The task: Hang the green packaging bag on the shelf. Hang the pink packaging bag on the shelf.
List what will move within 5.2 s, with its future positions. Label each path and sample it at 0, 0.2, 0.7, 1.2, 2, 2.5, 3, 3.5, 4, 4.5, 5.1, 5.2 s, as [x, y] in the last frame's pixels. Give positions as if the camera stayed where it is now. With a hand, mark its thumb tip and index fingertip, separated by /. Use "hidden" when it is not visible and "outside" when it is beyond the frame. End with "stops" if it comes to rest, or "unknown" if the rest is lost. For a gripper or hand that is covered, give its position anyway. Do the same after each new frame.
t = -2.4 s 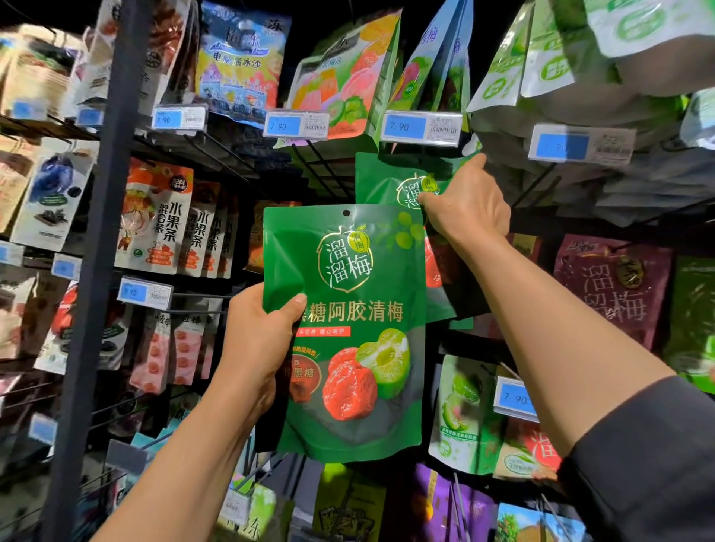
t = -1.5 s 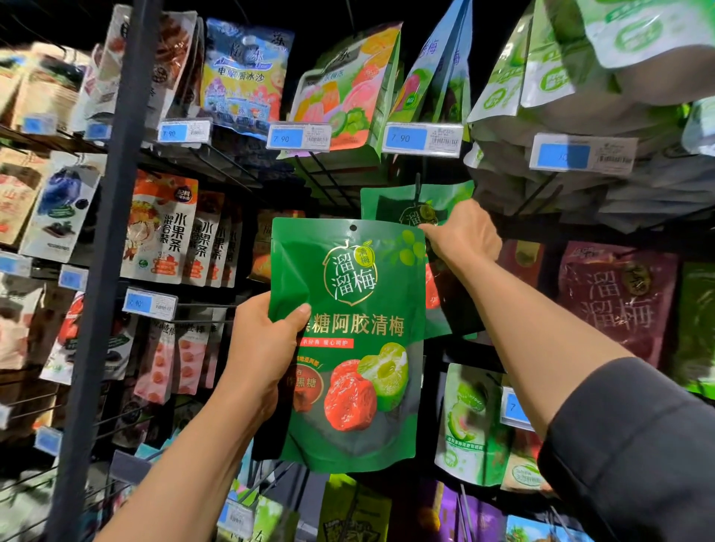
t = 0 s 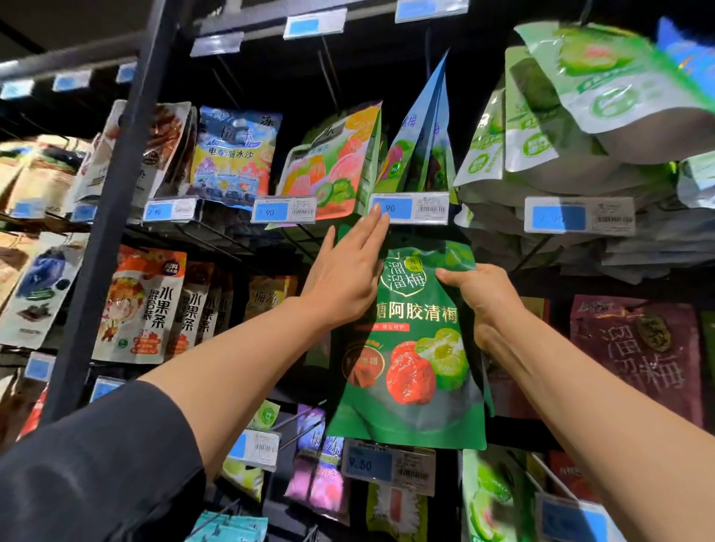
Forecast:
green plum snack bag: [409, 341] [407, 347] [408, 336] [411, 340] [451, 358] stops
left hand: [381, 259]/[385, 209] [380, 259]/[384, 209] [384, 254]/[386, 208] [381, 259]/[384, 210] [445, 324]/[433, 272] outside unknown
right hand: [433, 276]/[431, 270] [431, 282]/[430, 275] [432, 268]/[433, 269] [432, 274]/[441, 279] [472, 320]/[483, 340] unknown

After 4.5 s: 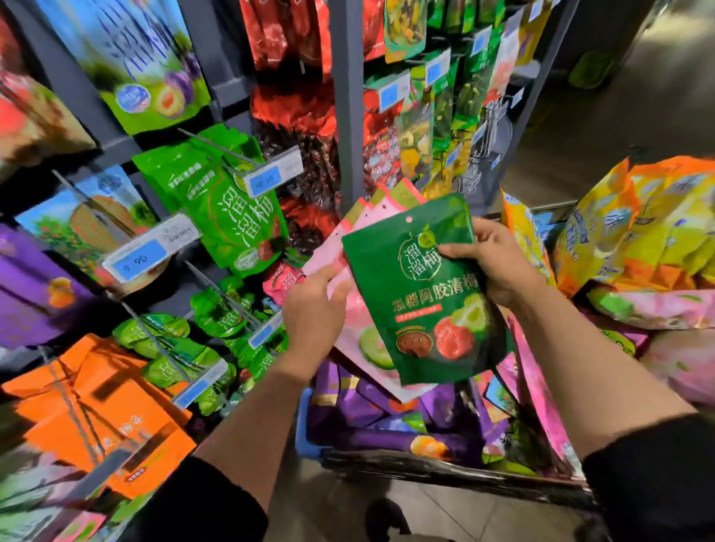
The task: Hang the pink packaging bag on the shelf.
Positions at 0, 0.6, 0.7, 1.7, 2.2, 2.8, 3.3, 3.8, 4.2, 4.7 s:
green plum snack bag: [427, 291] outside outside hidden hidden hidden hidden hidden hidden hidden
pink peach plum snack bag: [369, 335] outside hidden hidden hidden hidden hidden hidden hidden hidden
left hand: [344, 276]/[338, 269] outside unknown
right hand: [438, 257]/[436, 237] outside unknown

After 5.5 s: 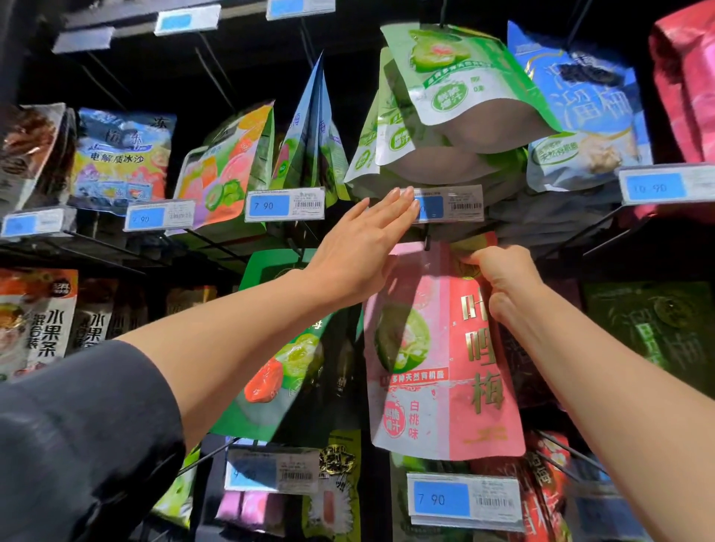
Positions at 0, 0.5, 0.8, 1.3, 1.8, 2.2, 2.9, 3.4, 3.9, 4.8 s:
pink peach plum snack bag: [438, 349] [426, 344] [411, 345] [411, 345] [411, 345] [411, 345] [411, 345] [411, 345] [411, 345] hidden
pink peach plum snack bag: hidden hidden hidden hidden hidden hidden hidden outside [534, 358] [426, 309]
pink peach plum snack bag: hidden hidden hidden hidden hidden hidden outside outside outside [384, 524]
left hand: [393, 250]/[416, 193] [397, 257]/[416, 200] [497, 341]/[503, 276] unknown
right hand: [458, 262]/[464, 253] [459, 271]/[464, 272] [530, 316]/[545, 322] unknown

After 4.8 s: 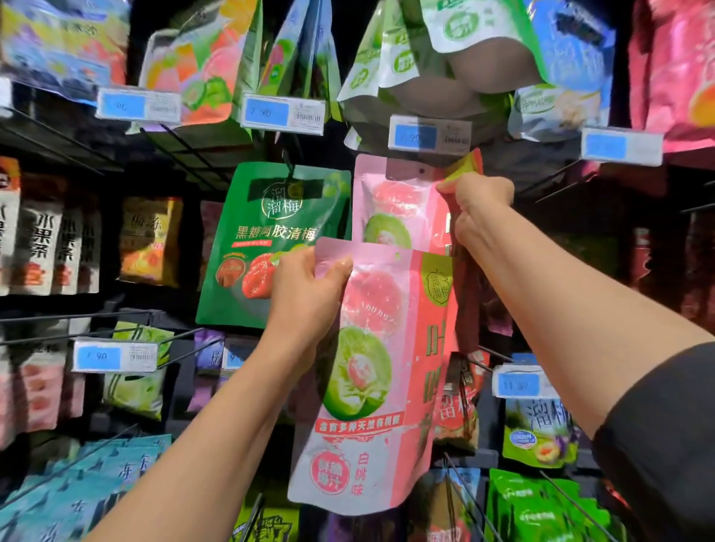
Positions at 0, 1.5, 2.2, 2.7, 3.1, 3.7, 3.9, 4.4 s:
pink peach plum snack bag: [374, 374] [406, 311] [410, 259] [412, 269] [411, 264] [408, 258] stops
left hand: [351, 253]/[348, 265] [380, 200]/[380, 202] [387, 181]/[408, 130] [382, 193]/[410, 135] unknown
right hand: [433, 190]/[458, 186] [454, 197]/[440, 213] [420, 192]/[424, 183] [422, 203]/[428, 194] unknown

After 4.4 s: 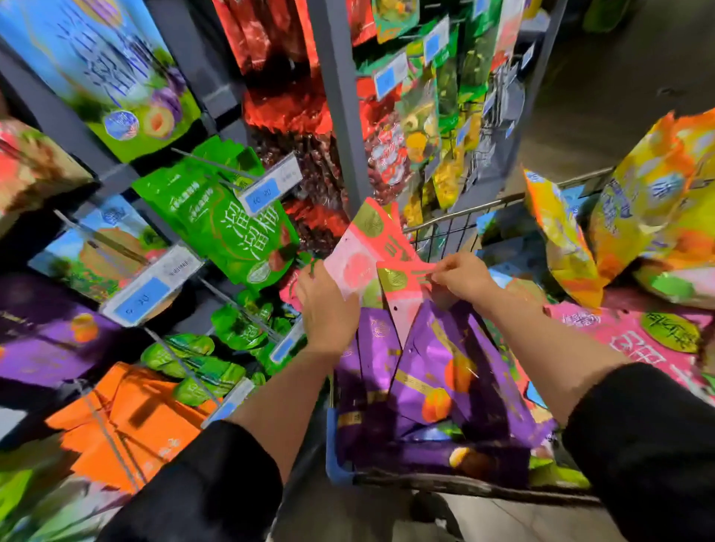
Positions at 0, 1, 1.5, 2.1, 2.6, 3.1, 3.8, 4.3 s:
pink peach plum snack bag: [404, 302] [403, 314] [417, 269] outside hidden hidden hidden hidden
pink peach plum snack bag: [363, 259] [349, 275] [346, 242] outside hidden hidden hidden hidden
left hand: [352, 297]/[322, 267] [319, 266]/[315, 268] [299, 213]/[308, 213] unknown
right hand: [436, 280]/[432, 282] [399, 302]/[379, 299] [418, 222]/[422, 218] outside unknown

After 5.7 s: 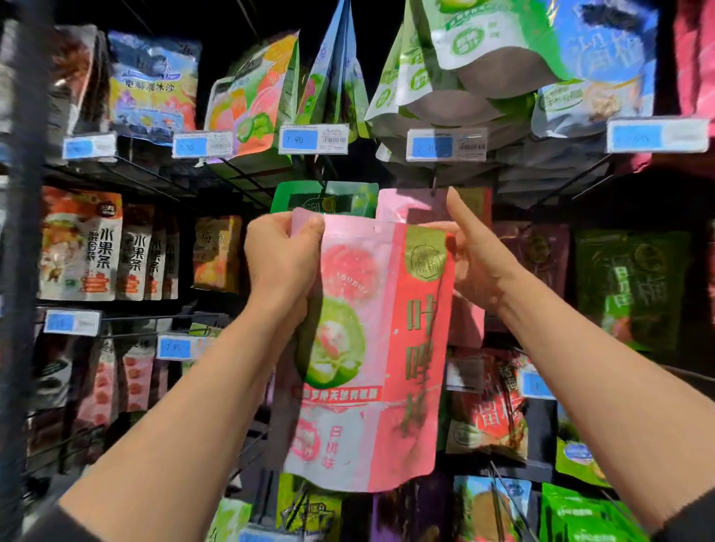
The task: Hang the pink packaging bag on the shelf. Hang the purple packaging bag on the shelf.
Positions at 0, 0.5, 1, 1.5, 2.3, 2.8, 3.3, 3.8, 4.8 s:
pink peach plum snack bag: [363, 352] [468, 301] [433, 265] [429, 273] [423, 269] [436, 274] hidden hidden hidden
left hand: [320, 218]/[316, 247] [406, 186]/[396, 163] [409, 183]/[425, 141] [411, 209]/[420, 153] [407, 225]/[421, 156] [608, 329]/[599, 284] outside outside outside
right hand: [431, 199]/[401, 234] [481, 222]/[480, 210] [450, 195]/[458, 182] [457, 202]/[479, 200] [415, 261]/[442, 249] [613, 317]/[623, 292] outside outside outside

